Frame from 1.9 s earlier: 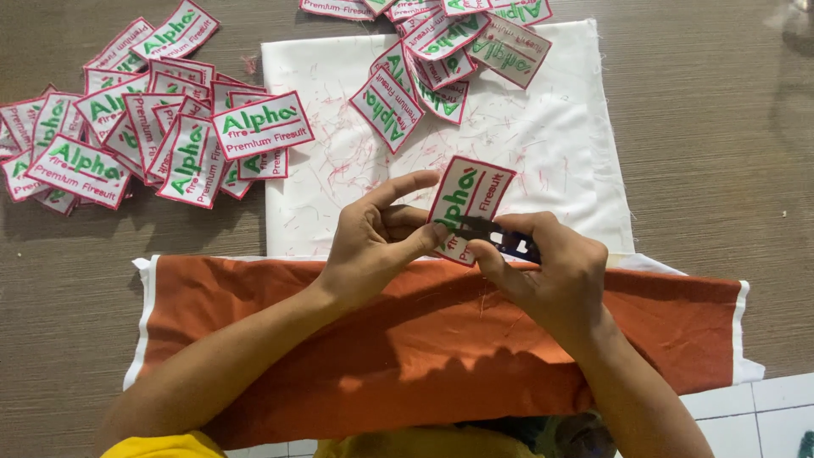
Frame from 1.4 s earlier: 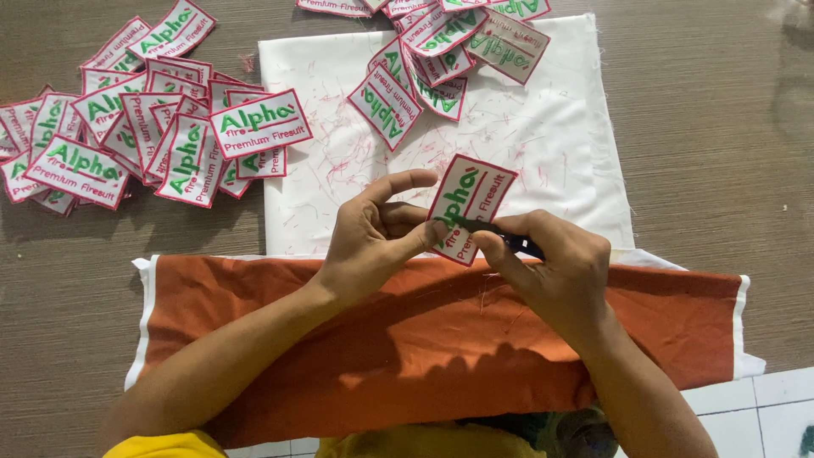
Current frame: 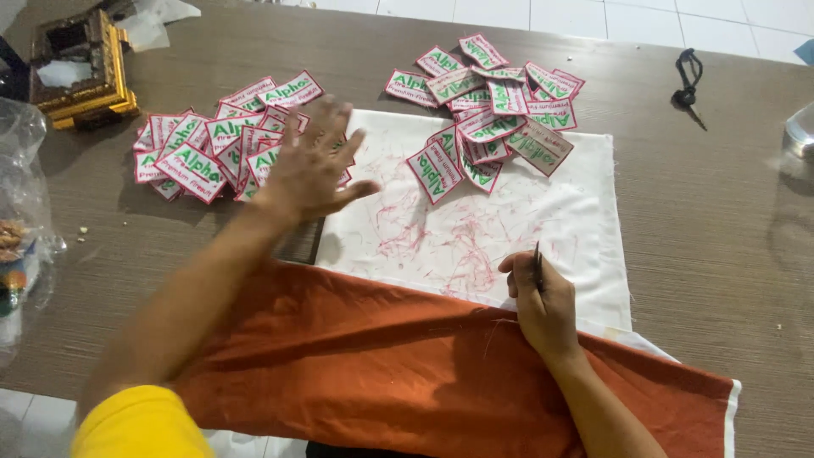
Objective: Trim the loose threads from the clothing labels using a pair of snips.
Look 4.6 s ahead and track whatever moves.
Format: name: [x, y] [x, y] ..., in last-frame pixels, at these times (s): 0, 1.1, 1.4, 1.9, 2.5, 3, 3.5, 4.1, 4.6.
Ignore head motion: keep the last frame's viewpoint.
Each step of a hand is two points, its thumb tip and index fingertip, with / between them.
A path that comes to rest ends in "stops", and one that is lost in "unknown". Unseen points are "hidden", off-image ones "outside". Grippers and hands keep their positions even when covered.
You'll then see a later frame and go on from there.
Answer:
black thread snips: [538, 268] [532, 235] [509, 246] [469, 253] [469, 251] [477, 252] [479, 256] [472, 246] [502, 250]
red-bordered Alpha label: [434, 170] [462, 235] [441, 255] [450, 252] [452, 260] [454, 263] [456, 271] [461, 283] [461, 281]
left hand: [379, 185]/[362, 133] [459, 279]/[424, 165] [441, 238]/[445, 228] [440, 248]/[445, 232] [436, 242]/[449, 230] [434, 246]/[443, 230] [437, 250]/[449, 235] stops
right hand: [528, 253]/[503, 270] [487, 229]/[494, 216] [461, 245]/[471, 235] [451, 252]/[469, 241] [452, 247]/[469, 241] [458, 251]/[477, 241] [462, 249]/[474, 245] [455, 246]/[476, 231] [478, 246]/[501, 237]

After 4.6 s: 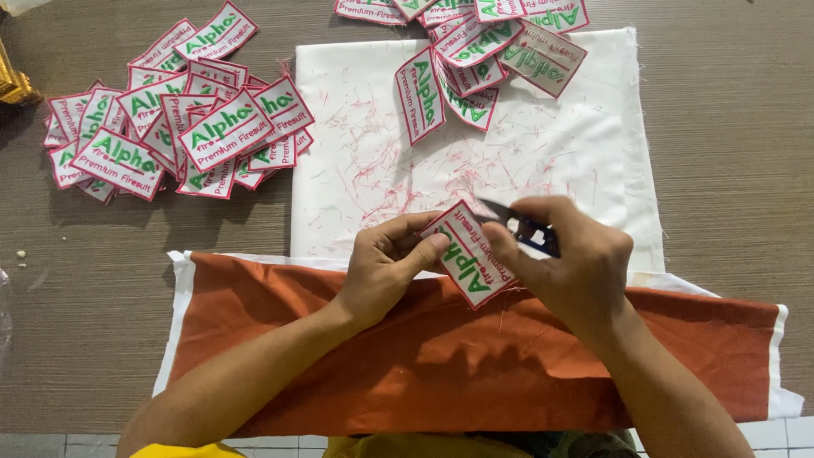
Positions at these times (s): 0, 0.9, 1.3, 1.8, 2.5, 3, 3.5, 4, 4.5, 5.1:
black thread snips: [521, 226] [499, 243] [489, 248] [502, 247] [534, 230] [579, 208] [512, 241] [499, 246] [493, 246] [542, 228]
red-bordered Alpha label: [472, 254] [469, 269] [471, 272] [475, 269] [476, 274] [472, 261] [442, 269] [439, 277] [446, 277] [488, 264]
left hand: [447, 238]/[452, 213] [451, 245]/[453, 230] [443, 242]/[455, 231] [444, 244]/[458, 232] [448, 247]/[461, 235] [441, 239]/[454, 226] [436, 245]/[437, 232] [438, 251]/[438, 239] [439, 253]/[440, 240] [391, 203]/[405, 200]
right hand: [491, 226]/[518, 208] [480, 246]/[502, 228] [474, 248]/[491, 234] [480, 249]/[501, 231] [489, 246]/[508, 214] [543, 199]/[537, 203] [491, 234]/[505, 241] [478, 245]/[501, 243] [475, 242]/[496, 247] [511, 218]/[511, 241]

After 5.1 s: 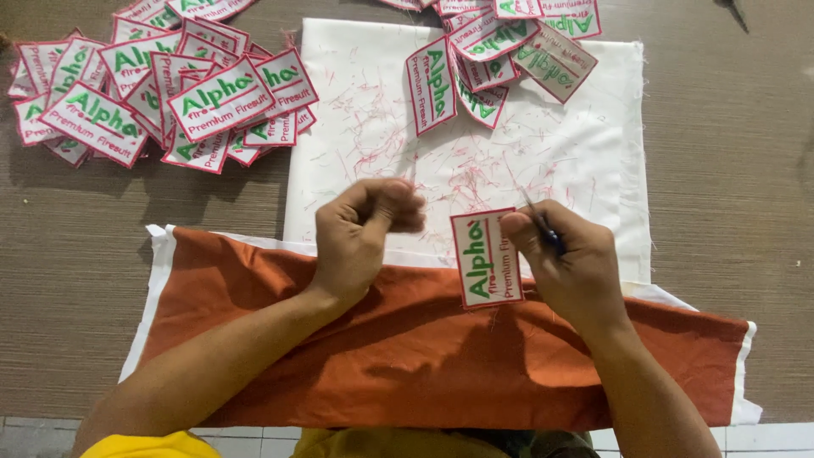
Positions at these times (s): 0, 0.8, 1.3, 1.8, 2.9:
black thread snips: [544, 226] [492, 252] [495, 251] [497, 257] [487, 230]
red-bordered Alpha label: [487, 258] [444, 287] [441, 287] [442, 289] [463, 233]
left hand: [396, 189]/[410, 187] [448, 244]/[462, 236] [447, 247]/[461, 235] [447, 252]/[460, 239] [434, 233]/[441, 209]
right hand: [515, 214]/[511, 237] [478, 242]/[477, 266] [482, 240]/[482, 265] [482, 246]/[488, 272] [470, 236]/[497, 227]

